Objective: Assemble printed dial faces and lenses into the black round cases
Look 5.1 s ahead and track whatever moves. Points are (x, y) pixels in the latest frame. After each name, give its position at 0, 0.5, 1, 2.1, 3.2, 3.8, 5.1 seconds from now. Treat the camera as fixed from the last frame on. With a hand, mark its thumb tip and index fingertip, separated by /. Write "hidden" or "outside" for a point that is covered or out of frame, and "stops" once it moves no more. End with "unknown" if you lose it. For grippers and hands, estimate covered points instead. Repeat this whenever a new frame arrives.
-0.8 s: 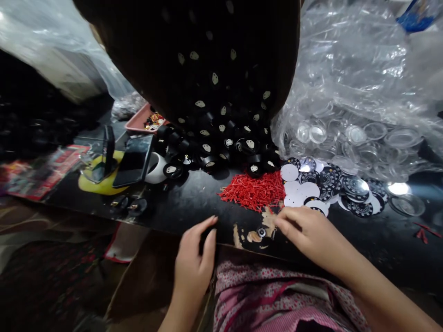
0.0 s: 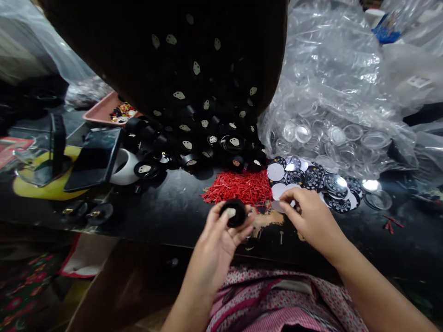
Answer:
black round case: (233, 213) (249, 213) (254, 212) (248, 211) (267, 232) (244, 229) (255, 220)
printed dial face: (280, 206) (271, 216) (275, 212) (280, 213) (268, 233) (245, 230) (260, 222)
left hand: (229, 207)/(229, 202) (238, 208)/(249, 202) (247, 213)/(253, 204) (240, 207)/(255, 205) (272, 234)/(272, 218) (245, 226)/(245, 221) (261, 227)/(255, 220)
right hand: (281, 202)/(280, 204) (273, 211)/(266, 208) (277, 204)/(279, 202) (284, 204)/(284, 200) (275, 230)/(267, 219) (269, 207)/(272, 210) (265, 225)/(269, 235)

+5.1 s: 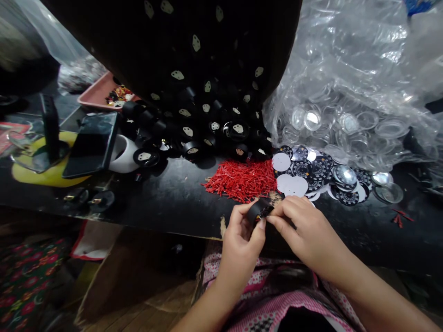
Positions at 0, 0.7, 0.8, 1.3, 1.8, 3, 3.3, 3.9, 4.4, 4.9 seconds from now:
clear round lens: hidden hidden hidden (303, 145) (262, 210) hidden hidden hidden hidden hidden
black round case: hidden hidden hidden hidden hidden (186, 150) (207, 180) (255, 200) (249, 203) (260, 204)
printed dial face: hidden hidden hidden hidden hidden hidden hidden (276, 197) (270, 203) (270, 206)
right hand: (270, 215)/(273, 225) (267, 209)/(265, 216) (268, 208)/(265, 215) (300, 143)/(297, 137) (270, 204)/(255, 194) (267, 213)/(265, 217) (295, 192)/(293, 179) (283, 198)/(276, 192) (273, 211)/(260, 189) (275, 198)/(277, 203)

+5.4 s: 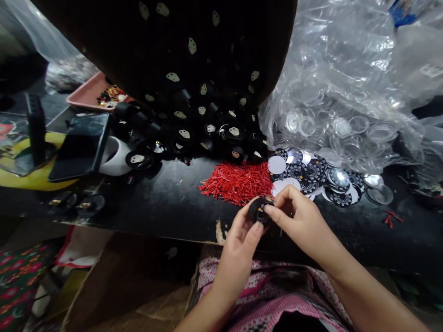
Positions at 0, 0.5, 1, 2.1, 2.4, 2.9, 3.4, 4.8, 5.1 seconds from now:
black round case: (260, 212) (244, 227) (240, 211) (252, 212) (251, 216) (255, 212) hidden (256, 231) hidden
printed dial face: (262, 214) (245, 228) (239, 210) (256, 214) (256, 213) (256, 213) hidden hidden hidden
clear round lens: hidden hidden hidden hidden hidden hidden (291, 142) (256, 227) hidden
left hand: (258, 218)/(257, 200) (245, 230)/(246, 218) (239, 210)/(244, 205) (256, 217)/(252, 203) (254, 219)/(252, 205) (251, 210)/(256, 200) unknown
right hand: (267, 206)/(275, 210) (266, 210)/(263, 212) (258, 208)/(261, 210) (262, 215)/(266, 226) (261, 219)/(268, 232) (264, 210)/(262, 219) (289, 142)/(287, 136) (259, 206)/(262, 221) (286, 206)/(285, 202)

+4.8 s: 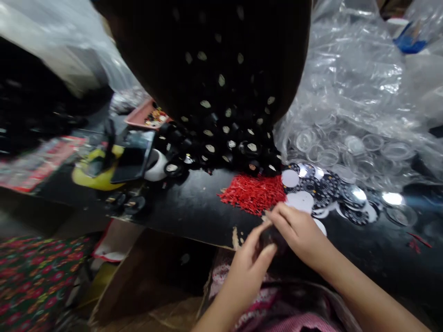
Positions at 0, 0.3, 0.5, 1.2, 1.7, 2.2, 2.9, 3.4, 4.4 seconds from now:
bunch of black round cases: hidden hidden hidden (206, 155) (227, 172) (235, 179) stops
black round case: hidden hidden hidden hidden hidden (198, 190) (198, 207) (259, 234) (269, 220)
left hand: (272, 249)/(273, 228) (184, 263)/(183, 243) (177, 169)/(180, 158) (221, 154)/(210, 151) (235, 192)/(231, 176) (206, 191)/(197, 180) (206, 205)/(200, 198) (261, 235)/(257, 223) (258, 212)/(269, 209)
right hand: (276, 215)/(279, 231) (301, 218)/(300, 215) (303, 214)/(299, 214) (309, 211)/(304, 206) (298, 194)/(297, 174) (286, 208)/(289, 181) (315, 186)/(305, 174) (292, 234)/(280, 220) (316, 203)/(311, 202)

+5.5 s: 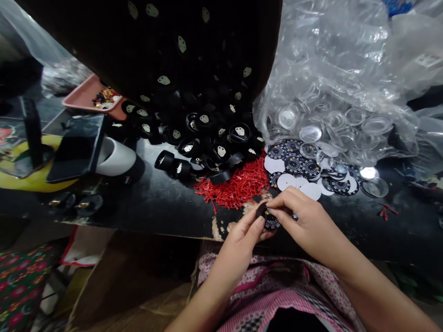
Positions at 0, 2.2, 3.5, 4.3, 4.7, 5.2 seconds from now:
black round case: (267, 217) (255, 215) (260, 210) (261, 212) (260, 211) (263, 217)
printed dial face: (272, 219) (256, 212) (264, 211) (264, 214) (261, 212) (265, 219)
left hand: (263, 215)/(266, 202) (248, 213)/(253, 204) (265, 215)/(262, 206) (262, 217)/(262, 204) (253, 213)/(257, 201) (265, 210)/(262, 205)
right hand: (274, 207)/(269, 211) (267, 218)/(270, 210) (272, 215)/(273, 225) (270, 220)/(279, 235) (269, 210)/(267, 219) (317, 163)/(326, 151)

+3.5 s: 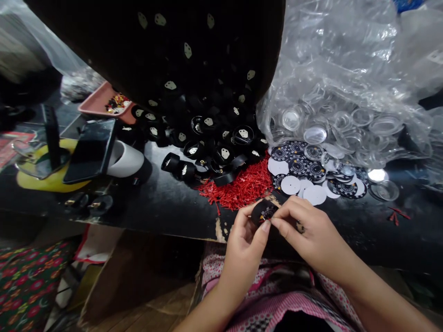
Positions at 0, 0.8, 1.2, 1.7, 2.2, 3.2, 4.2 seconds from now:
clear round lens: hidden hidden hidden (330, 161) (271, 210) hidden hidden
black round case: hidden hidden hidden hidden hidden (226, 178) (253, 212)
left hand: (268, 218)/(264, 209) (265, 220)/(265, 207) (256, 215)/(260, 203) (268, 213)/(265, 207) (270, 210)/(271, 196) (219, 193)/(216, 174) (238, 201)/(253, 200)
right hand: (275, 218)/(276, 229) (273, 223)/(282, 238) (272, 213)/(270, 221) (322, 165)/(331, 153) (276, 209)/(263, 197) (253, 227)/(253, 234) (278, 217)/(278, 218)

